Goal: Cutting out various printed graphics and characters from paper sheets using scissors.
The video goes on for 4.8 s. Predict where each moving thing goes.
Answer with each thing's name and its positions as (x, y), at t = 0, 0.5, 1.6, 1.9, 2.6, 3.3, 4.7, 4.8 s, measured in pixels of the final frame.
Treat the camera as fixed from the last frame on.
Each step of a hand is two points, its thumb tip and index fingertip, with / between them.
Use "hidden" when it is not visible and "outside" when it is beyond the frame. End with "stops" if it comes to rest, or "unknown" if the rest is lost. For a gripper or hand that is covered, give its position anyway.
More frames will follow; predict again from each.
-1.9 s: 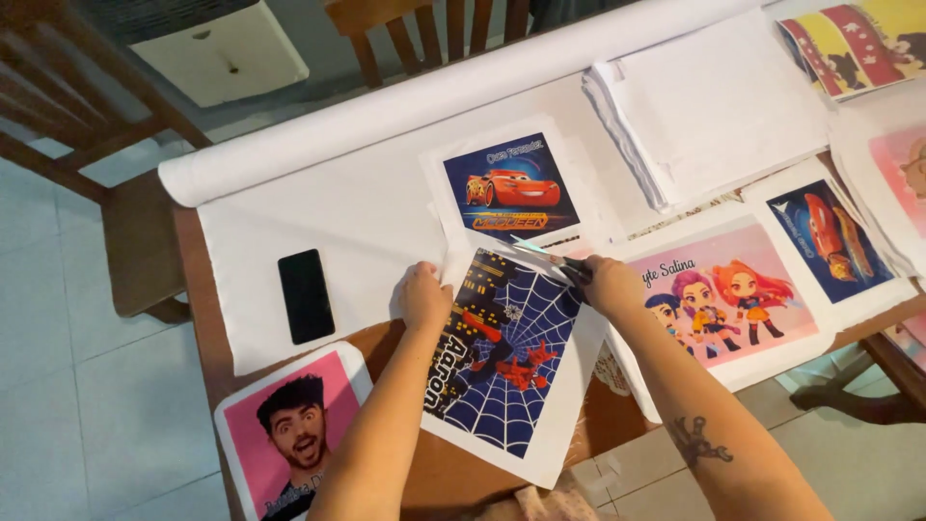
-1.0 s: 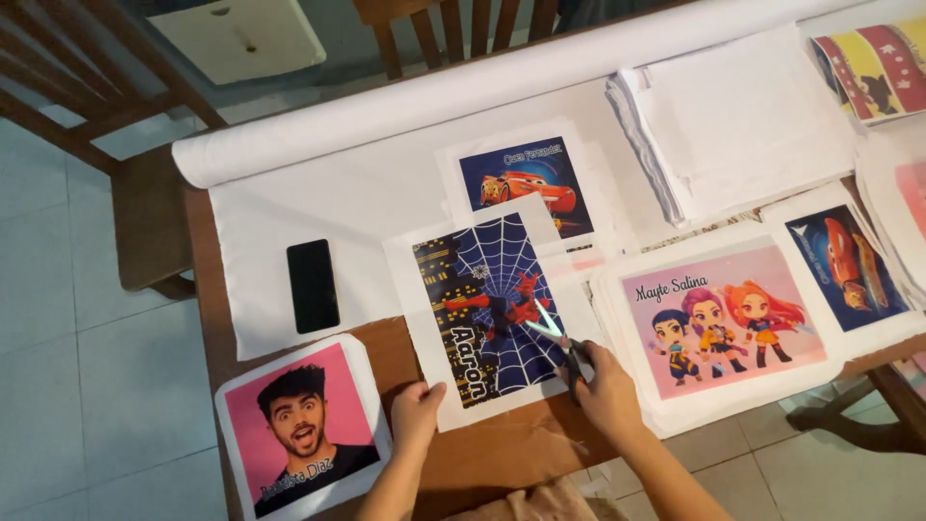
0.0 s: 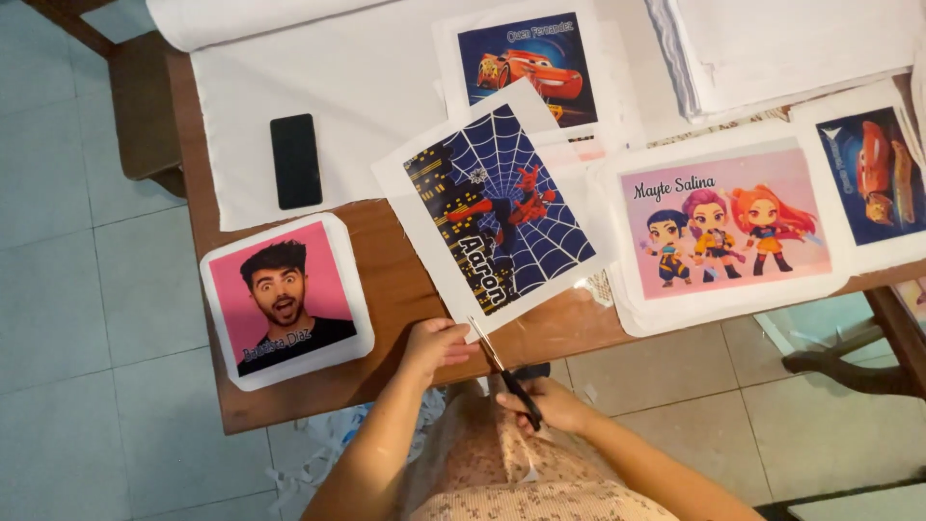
Spider-Man "Aaron" printed sheet: (499, 210) (498, 209) (499, 209) (499, 211) (499, 218) (497, 226) (498, 236) (497, 235)
black-handled scissors: (502, 370) (497, 368) (492, 362) (493, 359) (488, 354) (482, 348) (475, 342) (474, 342)
left hand: (470, 326)/(470, 328) (472, 325)/(473, 327) (474, 330)/(471, 332) (478, 332)/(474, 337) (477, 341)/(476, 345) (482, 353)/(481, 357) (478, 367)/(482, 371) (477, 367)/(481, 372)
right hand: (497, 397)/(513, 416) (485, 393)/(508, 412) (478, 391)/(503, 407) (478, 388)/(504, 405) (475, 387)/(499, 401) (464, 379)/(493, 394) (479, 376)/(485, 390) (478, 378)/(485, 390)

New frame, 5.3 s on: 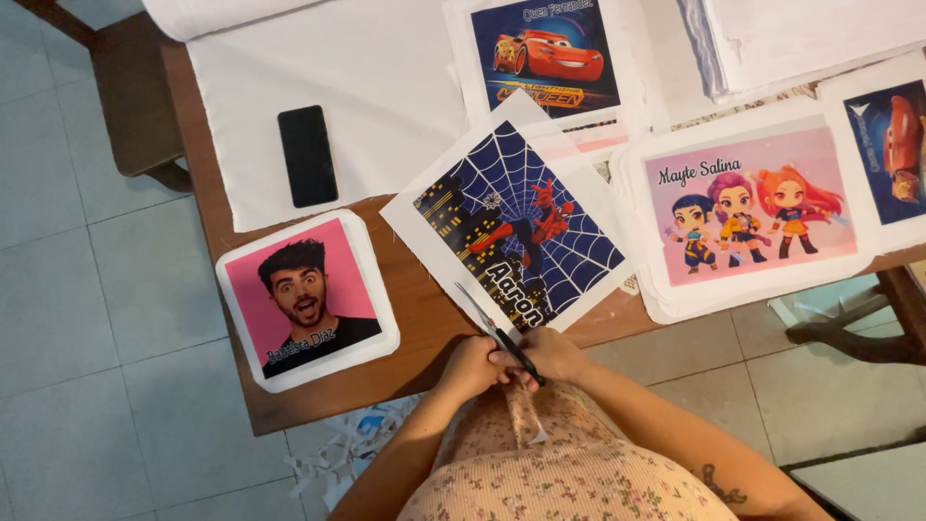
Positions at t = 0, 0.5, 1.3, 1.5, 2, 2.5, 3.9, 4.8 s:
black-handled scissors: (496, 331) (493, 329) (488, 322) (485, 321) (478, 316) (472, 312) (455, 295) (442, 284)
left hand: (501, 359)/(503, 369) (503, 360)/(499, 358) (472, 310)/(473, 317) (470, 309)/(473, 317) (470, 312)/(472, 320) (469, 311)/(472, 318) (465, 325)/(468, 312) (465, 323)/(477, 329)
right hand: (500, 367)/(507, 380) (498, 363)/(506, 371) (475, 355)/(507, 364) (474, 356)/(506, 364) (482, 355)/(499, 363) (477, 348)/(487, 359) (462, 329)/(470, 339) (455, 317)/(460, 325)

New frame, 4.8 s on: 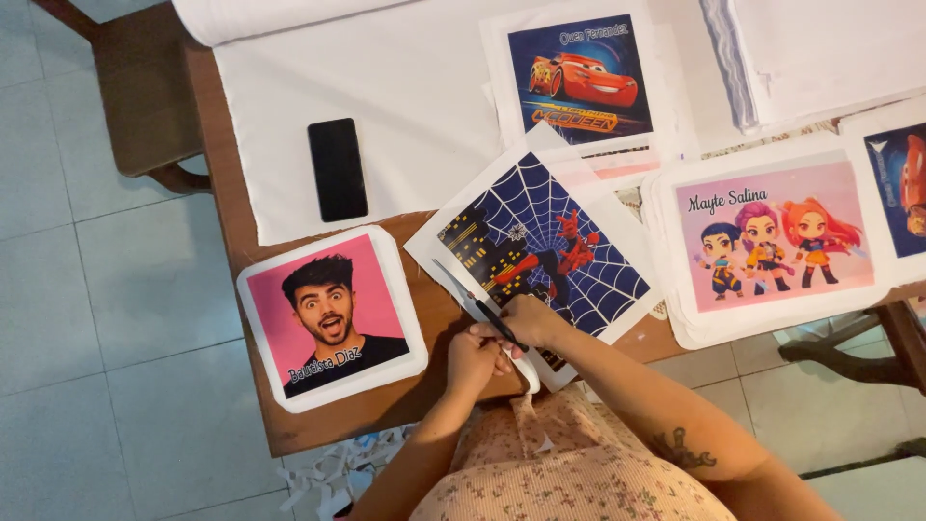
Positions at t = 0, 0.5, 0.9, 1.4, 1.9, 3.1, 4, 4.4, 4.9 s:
Spider-Man "Aaron" printed sheet: (543, 260) (541, 262) (540, 261) (538, 261) (537, 264) (535, 266) (532, 266) (530, 270) (525, 312)
black-handled scissors: (477, 302) (469, 296) (462, 292) (455, 288) (449, 282) (427, 271) (678, 278) (638, 271) (638, 242)
left hand: (495, 341)/(507, 348) (497, 340)/(504, 348) (497, 341)/(499, 345) (497, 334)/(495, 343) (501, 334)/(501, 344) (505, 338)/(506, 345) (412, 340)/(413, 339) (434, 242)/(422, 230) (457, 351)/(435, 345)
right hand: (490, 337)/(496, 345) (478, 328)/(490, 336) (458, 321)/(485, 328) (456, 314)/(482, 321) (450, 315)/(475, 319) (432, 298)/(461, 305) (655, 301)/(667, 307) (638, 312)/(651, 304) (635, 282)/(647, 274)

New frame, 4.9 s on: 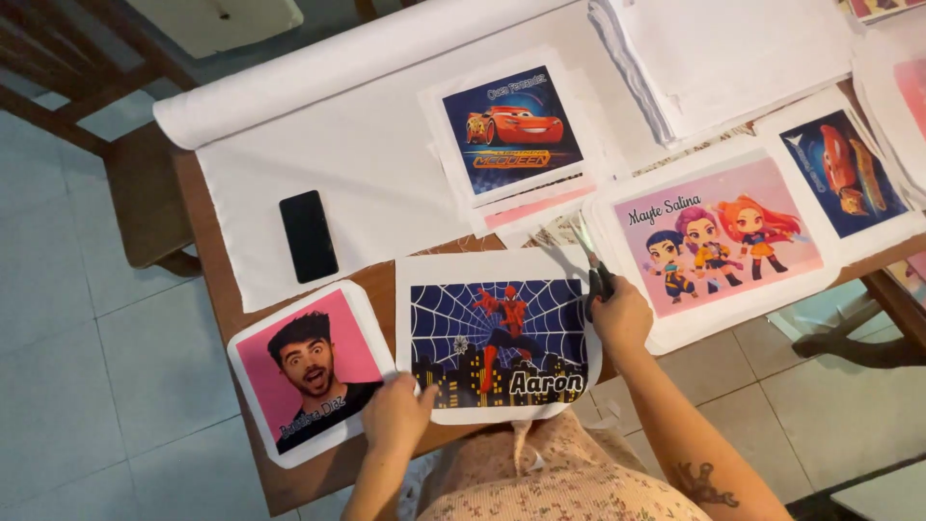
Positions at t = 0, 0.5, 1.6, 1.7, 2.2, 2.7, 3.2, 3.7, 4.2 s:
Spider-Man "Aaron" printed sheet: (498, 343) (499, 345) (511, 271) stops
black-handled scissors: (593, 262) (590, 261) (584, 343) (594, 390) (563, 428) (545, 423) stops
left hand: (436, 389)/(416, 387) (419, 283)/(407, 264) (519, 375)/(509, 375) (511, 373)/(508, 373) (506, 383)/(503, 382) (509, 383)/(502, 384) (511, 384)/(504, 385) stops
right hand: (596, 300)/(608, 291) (595, 291)/(604, 281) (577, 379)/(591, 376) (597, 423)/(613, 427) (564, 460)/(591, 469) (537, 459)/(563, 465) stops

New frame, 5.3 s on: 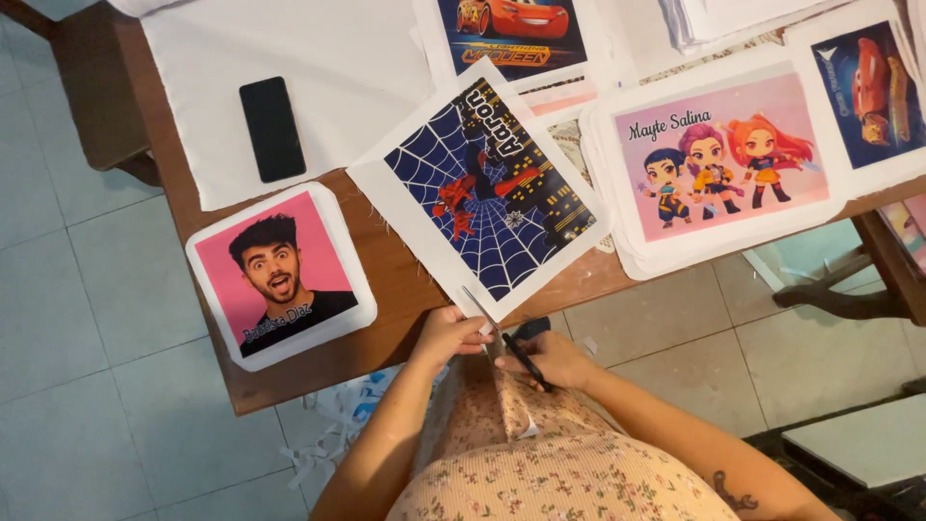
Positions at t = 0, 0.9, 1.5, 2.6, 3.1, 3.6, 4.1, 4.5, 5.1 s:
Spider-Man "Aaron" printed sheet: (491, 188) (491, 197) (490, 200) (492, 206) stops
black-handled scissors: (503, 336) (496, 330) (486, 324) (472, 311) (467, 305) (462, 298) (455, 292) (452, 288) (445, 281)
left hand: (486, 319)/(485, 318) (489, 328)/(488, 327) (486, 333)/(489, 331) (483, 331)/(487, 330) (479, 337)/(479, 332) (484, 342)/(486, 334) (488, 344)/(489, 337) (490, 346)/(490, 338) (494, 336)/(489, 335)
right hand: (491, 368)/(523, 376) (500, 363)/(512, 373) (495, 358)/(505, 367) (483, 344)/(488, 358) (476, 341)/(482, 353) (472, 331)/(480, 342) (466, 322)/(474, 333) (466, 321)/(475, 330) (441, 312)/(465, 323)

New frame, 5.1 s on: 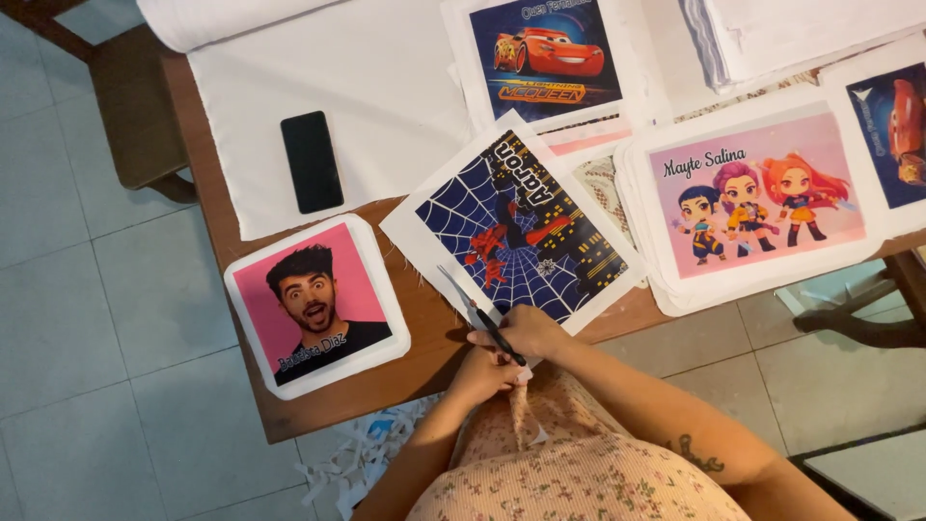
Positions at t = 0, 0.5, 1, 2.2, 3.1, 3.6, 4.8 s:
black-handled scissors: (479, 311) (472, 304) (464, 297) (450, 284) (437, 275) (429, 264) (413, 255)
left hand: (525, 366)/(519, 364) (524, 365)/(517, 363) (522, 367)/(519, 363) (520, 369)/(521, 368) (515, 372)/(516, 373) (518, 371)/(516, 375) (518, 374)/(507, 380)
right hand: (475, 343)/(499, 354) (466, 331)/(498, 344) (454, 326)/(485, 338) (445, 308)/(473, 322) (441, 303)/(457, 316) (420, 291)/(454, 303) (406, 281)/(434, 289)

